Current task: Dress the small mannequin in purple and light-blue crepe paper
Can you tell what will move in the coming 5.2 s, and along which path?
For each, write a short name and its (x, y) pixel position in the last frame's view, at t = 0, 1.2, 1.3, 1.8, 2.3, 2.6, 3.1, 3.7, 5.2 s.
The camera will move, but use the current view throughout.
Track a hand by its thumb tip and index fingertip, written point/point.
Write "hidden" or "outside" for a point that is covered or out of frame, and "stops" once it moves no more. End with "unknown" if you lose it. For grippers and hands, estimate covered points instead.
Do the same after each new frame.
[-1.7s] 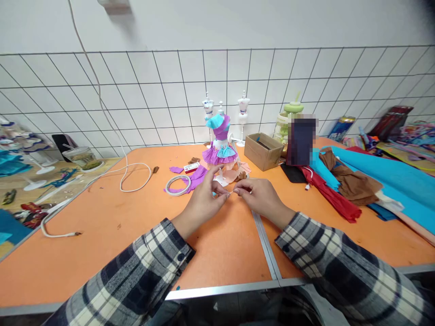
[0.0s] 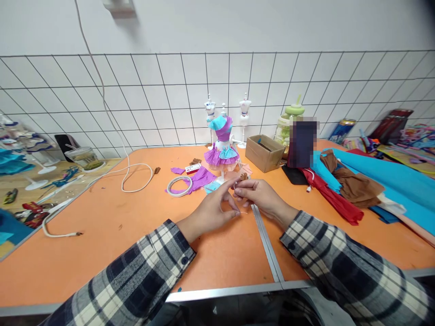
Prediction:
small light-blue crepe paper piece: (213, 187) (213, 187) (213, 187) (207, 195) (209, 196) (207, 216) (236, 208) (242, 208) (232, 206)
left hand: (239, 213)/(240, 178) (199, 176)/(193, 165) (199, 176)/(192, 166) (210, 176)/(204, 168) (211, 176)/(206, 164) (212, 177)/(206, 163) (201, 174)/(186, 159) (234, 211)/(226, 169) (235, 210)/(225, 174)
right hand: (234, 191)/(230, 188) (233, 189)/(228, 187) (219, 195)/(217, 194) (220, 199)/(217, 199) (224, 204)/(221, 206) (226, 211)/(221, 210) (232, 209)/(225, 206) (246, 203)/(235, 210) (241, 211)/(237, 211)

